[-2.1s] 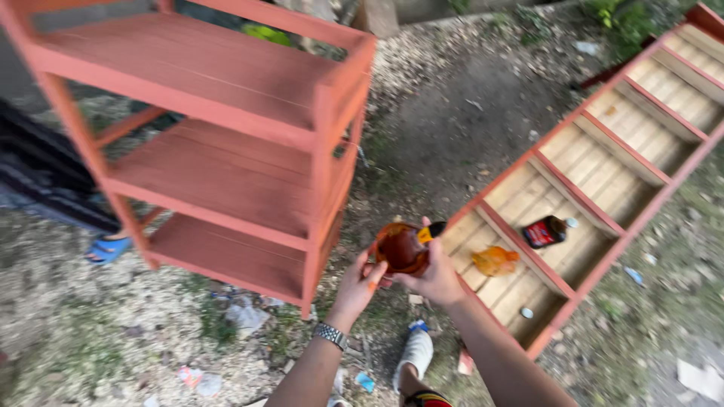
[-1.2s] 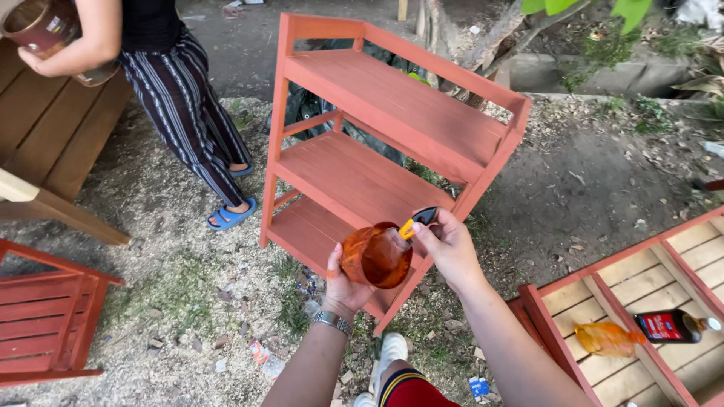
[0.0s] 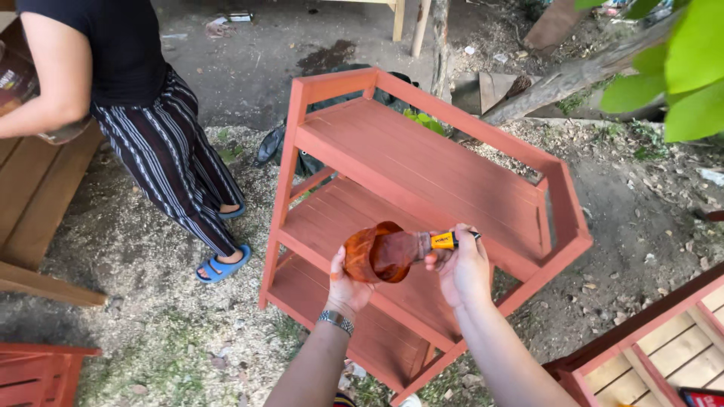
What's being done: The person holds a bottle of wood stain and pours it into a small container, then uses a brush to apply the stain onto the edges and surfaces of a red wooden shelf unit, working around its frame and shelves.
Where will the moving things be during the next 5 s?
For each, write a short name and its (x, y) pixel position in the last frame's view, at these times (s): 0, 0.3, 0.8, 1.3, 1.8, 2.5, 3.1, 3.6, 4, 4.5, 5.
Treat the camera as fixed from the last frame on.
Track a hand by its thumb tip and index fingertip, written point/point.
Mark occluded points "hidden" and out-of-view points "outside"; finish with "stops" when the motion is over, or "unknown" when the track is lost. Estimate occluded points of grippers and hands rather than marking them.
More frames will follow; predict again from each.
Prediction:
orange-stained plastic cup: (374, 253) (324, 229) (312, 216) (312, 195) (317, 182) (278, 170) (238, 164) (246, 170) (249, 173) (258, 182) (256, 182)
cloth-wrapped brush with yellow-black handle: (423, 244) (383, 222) (357, 216) (361, 189) (351, 186) (347, 178) (277, 147) (300, 167) (284, 174) (341, 210) (332, 203)
left hand: (341, 244)/(366, 232) (291, 222)/(323, 215) (279, 205)/(313, 206) (278, 186)/(308, 184) (288, 170)/(318, 169) (247, 159)/(276, 164) (205, 156)/(240, 162) (214, 156)/(248, 165) (218, 161)/(250, 169) (227, 169)/(258, 176) (225, 169)/(256, 176)
right hand: (463, 226)/(454, 230) (427, 215)/(417, 215) (404, 213)/(392, 216) (399, 183)/(389, 187) (387, 179)/(377, 183) (388, 193)/(369, 190) (280, 163)/(278, 152) (302, 184)/(301, 177) (284, 194)/(285, 182) (340, 225)/(340, 217) (330, 223)/(327, 214)

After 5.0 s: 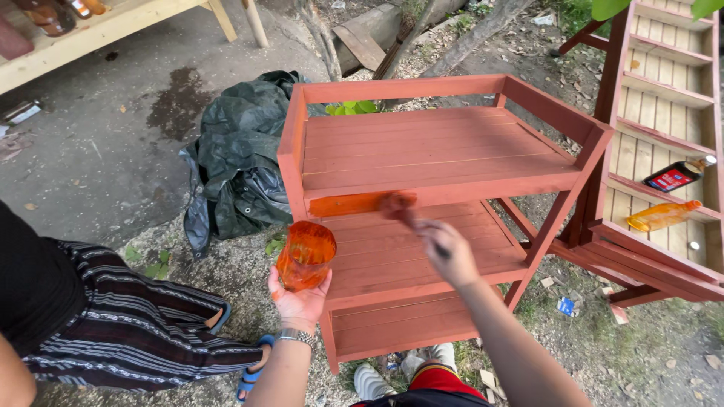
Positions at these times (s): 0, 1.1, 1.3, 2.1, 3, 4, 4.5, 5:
orange-stained plastic cup: (305, 256) (344, 252) (343, 249) (379, 250) (384, 261) (384, 261) (431, 237) (419, 245)
cloth-wrapped brush with yellow-black handle: (415, 222) (397, 235) (427, 220) (449, 228) (475, 219) (434, 217) (589, 210) (515, 226)
left hand: (271, 267)/(295, 250) (311, 262)/(331, 244) (314, 259)/(330, 242) (355, 264)/(363, 244) (363, 278)/(366, 257) (362, 279)/(368, 258) (407, 247)/(413, 233) (396, 257)/(402, 242)
right hand: (428, 239)/(422, 233) (404, 256)/(403, 248) (438, 238)/(436, 233) (458, 243)/(455, 240) (472, 244)/(473, 238) (445, 239)/(443, 235) (594, 225)/(595, 219) (527, 247)/(527, 243)

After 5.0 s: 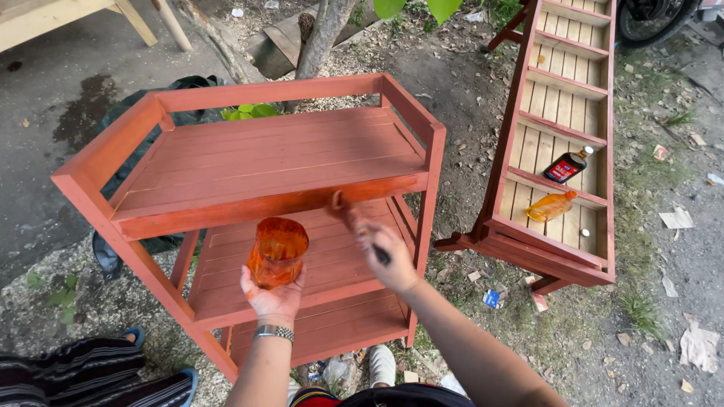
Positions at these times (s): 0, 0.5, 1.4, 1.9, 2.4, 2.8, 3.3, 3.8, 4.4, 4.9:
orange-stained plastic cup: (277, 252) (296, 245) (302, 245) (311, 240) (307, 240) (314, 239) (313, 235) (308, 232) (329, 228) (336, 225)
cloth-wrapped brush with yellow-black handle: (359, 226) (439, 224) (394, 206) (454, 210) (414, 221) (389, 224) (451, 205) (437, 194) (448, 170) (444, 152)
left hand: (243, 266)/(264, 250) (261, 256)/(282, 242) (267, 255)/(289, 239) (277, 249)/(300, 235) (275, 249)/(295, 236) (281, 247)/(302, 233) (280, 244)/(300, 229) (274, 242)/(294, 228) (295, 235)/(316, 222) (302, 233)/(323, 220)
right hand: (372, 246)/(369, 242) (442, 243)/(447, 236) (382, 230)/(389, 203) (454, 222)/(456, 204) (415, 234)/(414, 216) (386, 241)/(384, 223) (451, 217)/(455, 200) (430, 210)/(434, 192) (444, 205)/(445, 175) (446, 201)/(437, 162)

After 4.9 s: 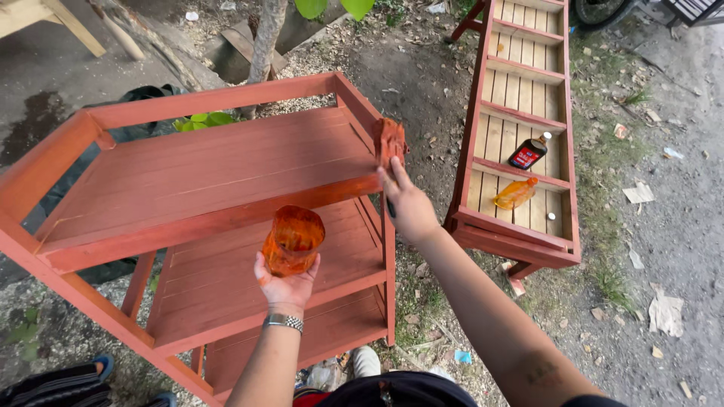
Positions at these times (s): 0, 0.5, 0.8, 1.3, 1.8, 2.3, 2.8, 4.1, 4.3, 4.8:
cloth-wrapped brush with yellow-black handle: (390, 162) (399, 154) (403, 190) (407, 189) (406, 156) (411, 152) (409, 160) (416, 145) (413, 194) (409, 203)
left hand: (257, 252)/(281, 236) (260, 253)/(283, 234) (260, 250)/(284, 232) (263, 250)/(287, 233) (263, 247)/(286, 230) (269, 244)/(288, 228) (270, 243)/(290, 227) (267, 248)/(285, 232) (265, 251)/(284, 233) (267, 244)/(289, 227)
right hand: (397, 208)/(384, 173) (400, 177)/(400, 157) (405, 198)/(402, 181) (409, 194)/(404, 177) (412, 180)/(408, 160) (413, 177)/(411, 157) (410, 191)/(408, 169) (423, 162)/(420, 151) (415, 207)/(411, 196) (409, 215)/(406, 204)

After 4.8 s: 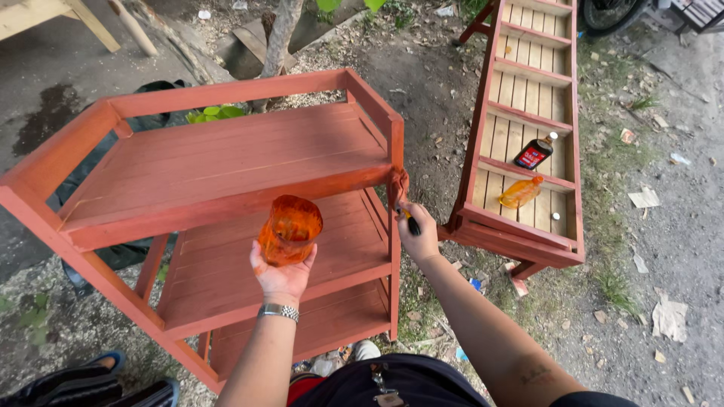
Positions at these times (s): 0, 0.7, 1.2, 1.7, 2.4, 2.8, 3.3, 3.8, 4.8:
orange-stained plastic cup: (290, 231) (299, 228) (297, 231) (292, 234) (277, 246) (291, 235) (284, 235) (284, 243) (304, 252)
cloth-wrapped brush with yellow-black handle: (404, 201) (412, 193) (401, 191) (379, 197) (368, 214) (434, 196) (375, 238) (359, 270) (332, 269)
left hand: (253, 240)/(278, 223) (258, 236)/(289, 219) (258, 238)/(287, 223) (254, 245)/(280, 229) (245, 256)/(265, 240) (259, 242)/(280, 227) (246, 233)/(263, 198) (249, 241)/(267, 197) (266, 248)/(284, 208)
right hand: (403, 214)/(401, 203) (412, 210)/(409, 198) (399, 206)/(398, 194) (385, 213)/(381, 202) (373, 228)/(369, 223) (426, 207)/(426, 203) (394, 240)/(387, 233) (393, 309)/(374, 298) (342, 278)/(329, 274)

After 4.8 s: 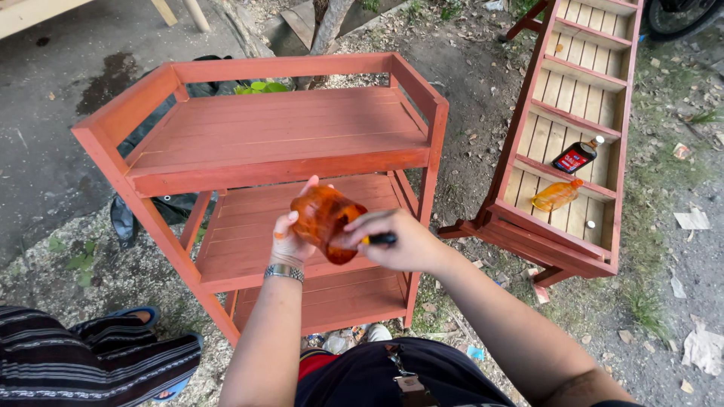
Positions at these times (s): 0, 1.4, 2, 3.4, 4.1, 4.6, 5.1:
orange-stained plastic cup: (328, 223) (310, 220) (299, 219) (311, 219) (322, 216) (317, 216) (306, 221)
cloth-wrapped brush with yellow-black handle: (355, 239) (414, 186) (457, 192) (437, 204) (466, 113) (447, 183) (442, 178)
left hand: (293, 212)/(314, 177) (280, 225)/(296, 214) (267, 226)/(284, 214) (280, 224)/(295, 214) (292, 221)/(307, 210) (285, 223)/(302, 211) (274, 229)/(290, 217)
right hand: (365, 249)/(352, 243) (403, 201)/(407, 183) (464, 201)/(461, 196) (430, 225)/(428, 216) (468, 131)/(465, 129) (452, 187)/(449, 189) (443, 189)/(442, 181)

